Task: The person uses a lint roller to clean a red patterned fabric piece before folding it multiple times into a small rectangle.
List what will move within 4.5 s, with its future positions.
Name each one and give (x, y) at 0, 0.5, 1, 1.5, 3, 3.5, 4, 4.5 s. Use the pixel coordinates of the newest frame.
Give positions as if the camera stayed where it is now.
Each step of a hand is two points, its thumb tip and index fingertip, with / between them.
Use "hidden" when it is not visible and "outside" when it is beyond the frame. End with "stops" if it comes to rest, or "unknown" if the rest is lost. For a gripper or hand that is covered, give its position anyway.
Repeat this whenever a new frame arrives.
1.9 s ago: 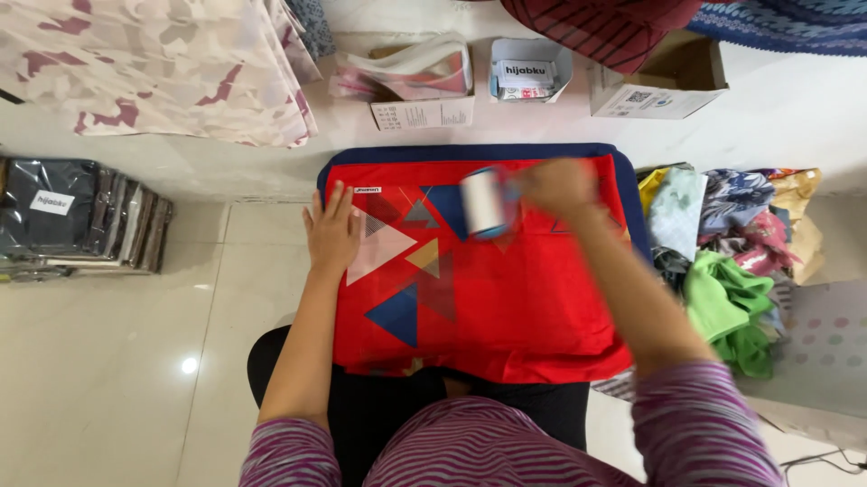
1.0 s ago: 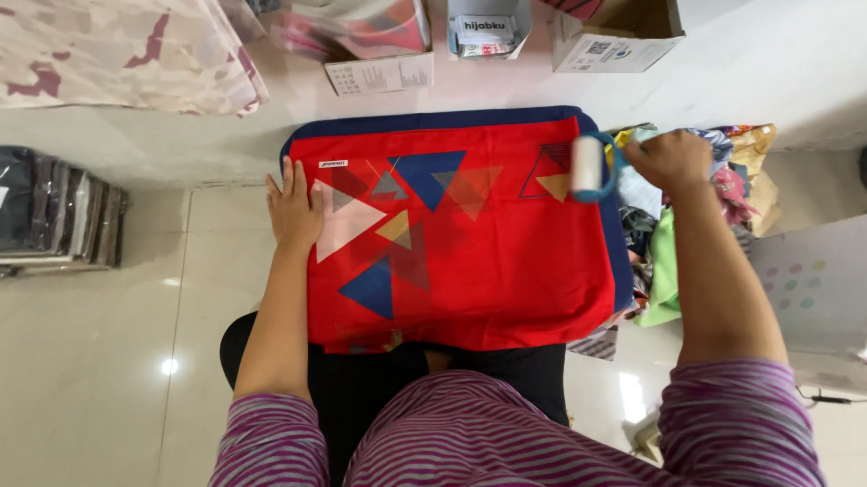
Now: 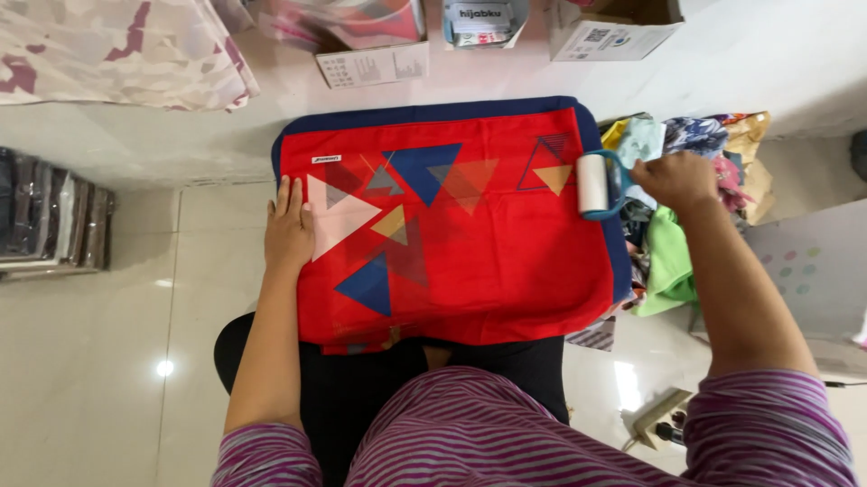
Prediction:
red fabric with triangle pattern: (447, 233) (447, 233) (447, 233) (447, 233) (455, 233) (452, 268) (451, 281) (447, 276)
lint roller with blue handle: (620, 180) (371, 236) (560, 203) (675, 89) (645, 41) stops
left hand: (305, 205)/(298, 180) (303, 206)/(296, 181) (305, 206)/(296, 180) (305, 202)/(296, 177) (309, 146)/(301, 138) (281, 275)/(277, 270) (299, 329)/(298, 319) (298, 237)/(295, 225)
right hand: (630, 166)/(647, 178) (377, 221)/(399, 222) (570, 192)/(592, 199) (704, 81)/(678, 136) (569, 126)/(576, 113) (633, 231)/(629, 229) (607, 284)/(600, 279) (573, 212)/(579, 198)

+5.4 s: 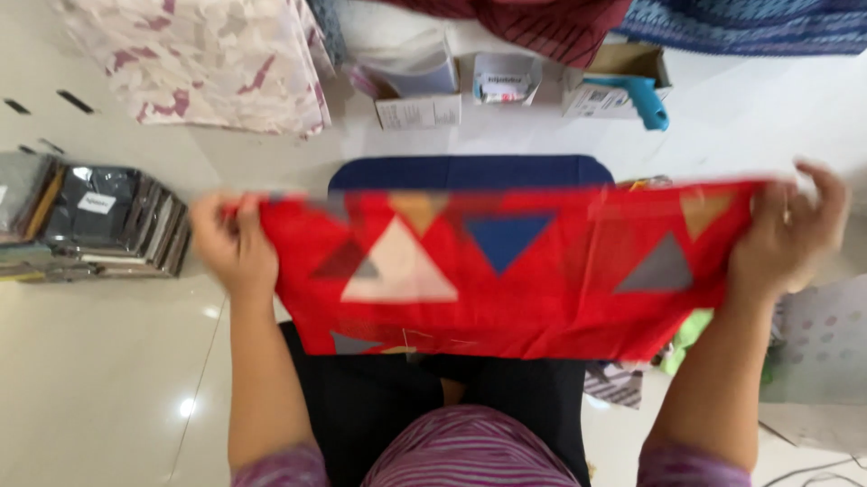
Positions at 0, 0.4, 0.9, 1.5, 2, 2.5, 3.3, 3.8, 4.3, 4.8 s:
red fabric with triangle pattern: (494, 273) (478, 241) (477, 249) (473, 246) (471, 236) (471, 236) (473, 240) (474, 220) stops
left hand: (246, 202)/(239, 204) (334, 146)/(326, 148) (359, 164)/(351, 155) (376, 189)/(367, 172) (454, 248)/(447, 220) (353, 290)/(344, 265) (331, 312)/(318, 319) (335, 272)/(330, 272) (384, 346)/(377, 345) (363, 278)/(350, 250)
right hand: (781, 178)/(796, 172) (631, 147)/(639, 150) (580, 160)/(589, 154) (548, 187)/(563, 167) (472, 258)/(477, 225) (602, 282)/(616, 259) (627, 287)/(633, 301) (645, 263)/(645, 269) (629, 286)/(634, 285) (629, 287)/(631, 285)

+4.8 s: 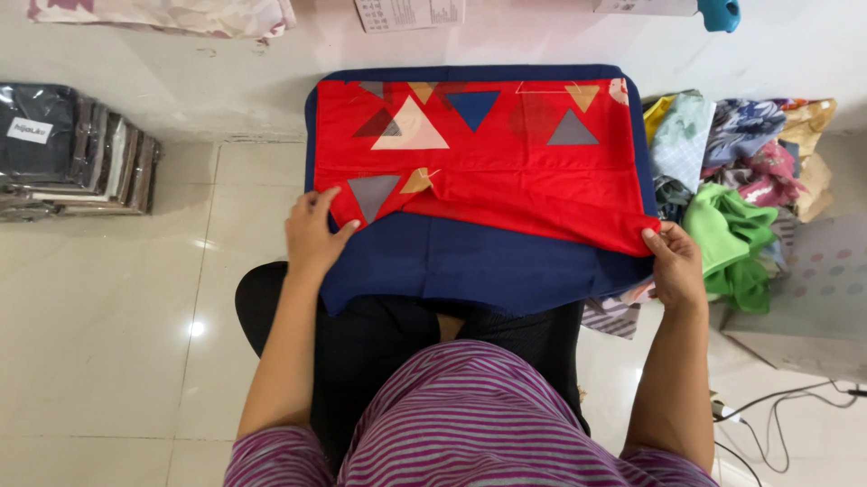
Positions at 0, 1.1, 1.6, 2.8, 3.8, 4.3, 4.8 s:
red fabric with triangle pattern: (477, 162) (477, 180) stops
lint roller with blue handle: (718, 11) (718, 11) (718, 11) (592, 156) (657, 207) (397, 245) (658, 244)
left hand: (354, 222)/(337, 191) (321, 238)/(311, 228) (374, 191)/(360, 166) (345, 190)/(343, 163) (339, 187)/(336, 161) (346, 221)/(341, 195) (354, 220)/(345, 193)
right hand: (646, 230)/(648, 228) (635, 233)/(643, 221) (570, 201)/(586, 174) (620, 167)/(614, 134) (657, 205)/(662, 198) (396, 229)/(417, 235) (659, 225)/(683, 243)

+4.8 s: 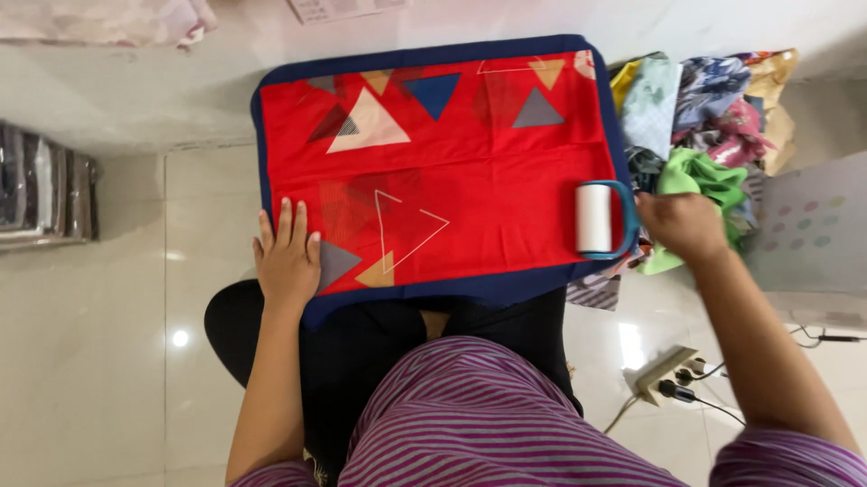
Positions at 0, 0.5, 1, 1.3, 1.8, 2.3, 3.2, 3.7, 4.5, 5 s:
red fabric with triangle pattern: (439, 170) (439, 170) (439, 170) (439, 170) (439, 170) (439, 170) (439, 170) (434, 177) (433, 135) (431, 132)
lint roller with blue handle: (629, 219) (505, 130) (636, 156) (587, 93) (625, 148) outside outside stops
left hand: (314, 235)/(301, 207) (331, 155)/(311, 126) (339, 152)/(318, 124) (337, 152)/(315, 122) (336, 152)/(315, 123) (334, 152)/(313, 124) (316, 273)/(319, 250) (292, 305)/(286, 300) (228, 141)/(235, 142) (258, 91)/(255, 98)
right hand: (628, 202)/(652, 218) (527, 116)/(540, 133) (654, 135)/(661, 158) (620, 76)/(617, 106) (654, 131)/(649, 153) outside (609, 234)/(603, 216) (603, 266)/(601, 250) (632, 83)/(634, 91) (579, 59)/(584, 63)

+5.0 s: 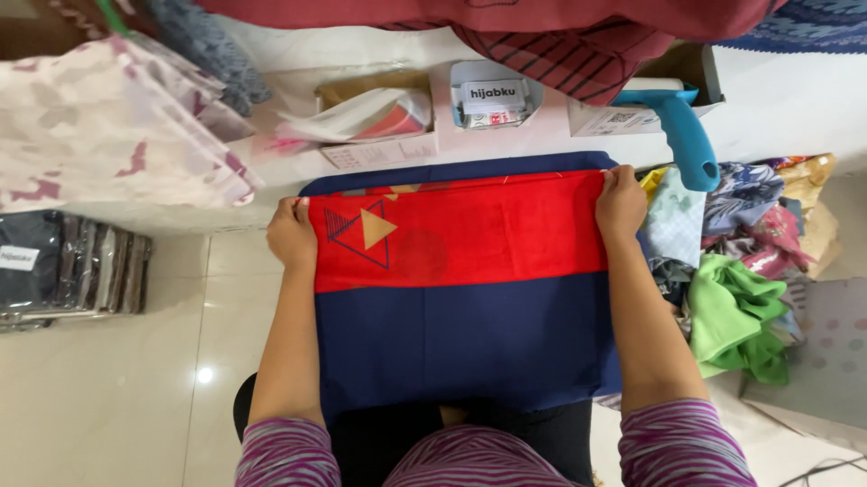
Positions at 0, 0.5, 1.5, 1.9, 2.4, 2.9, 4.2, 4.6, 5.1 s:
red fabric with triangle pattern: (461, 233) (460, 234) (483, 267) (470, 283) (469, 278) (475, 276) (484, 274) (491, 292) (554, 273)
left hand: (303, 200)/(299, 205) (309, 200)/(303, 205) (234, 287)/(229, 280) (296, 255)/(291, 255) (316, 256)/(307, 251) (445, 283)/(439, 251) (330, 308)/(326, 305) (370, 287)/(369, 256) (631, 276)/(616, 269)
right hand: (609, 172)/(614, 176) (607, 172)/(615, 174) (759, 240)/(748, 240) (646, 207)/(648, 210) (617, 202)/(629, 199) (492, 270)/(489, 238) (424, 274)/(427, 245) (552, 254)/(531, 231) (656, 244)/(611, 234)

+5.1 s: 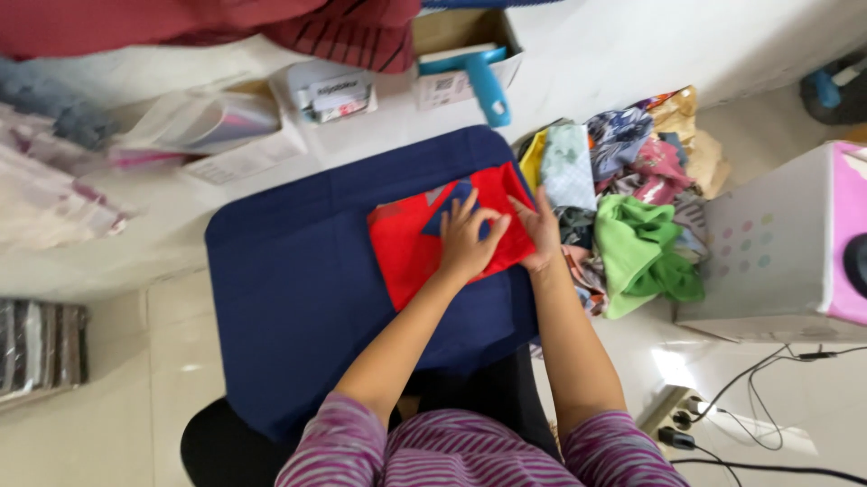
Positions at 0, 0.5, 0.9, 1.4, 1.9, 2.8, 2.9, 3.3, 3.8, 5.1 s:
left hand: (507, 218)/(499, 217) (469, 237)/(456, 212) (471, 244)/(455, 210) (447, 233)/(429, 202) (405, 207)/(398, 204) (429, 292)/(423, 248) (433, 298)/(429, 251) (414, 278)/(426, 256) (414, 313)/(422, 270) (361, 223)/(373, 216)
right hand: (533, 188)/(498, 190) (507, 216)/(506, 181) (521, 206)/(520, 171) (461, 211)/(470, 177) (458, 211)/(471, 177) (457, 210)/(469, 178) (457, 209)/(469, 177) (457, 209)/(468, 177) (459, 212)/(469, 177) (422, 297)/(412, 264)

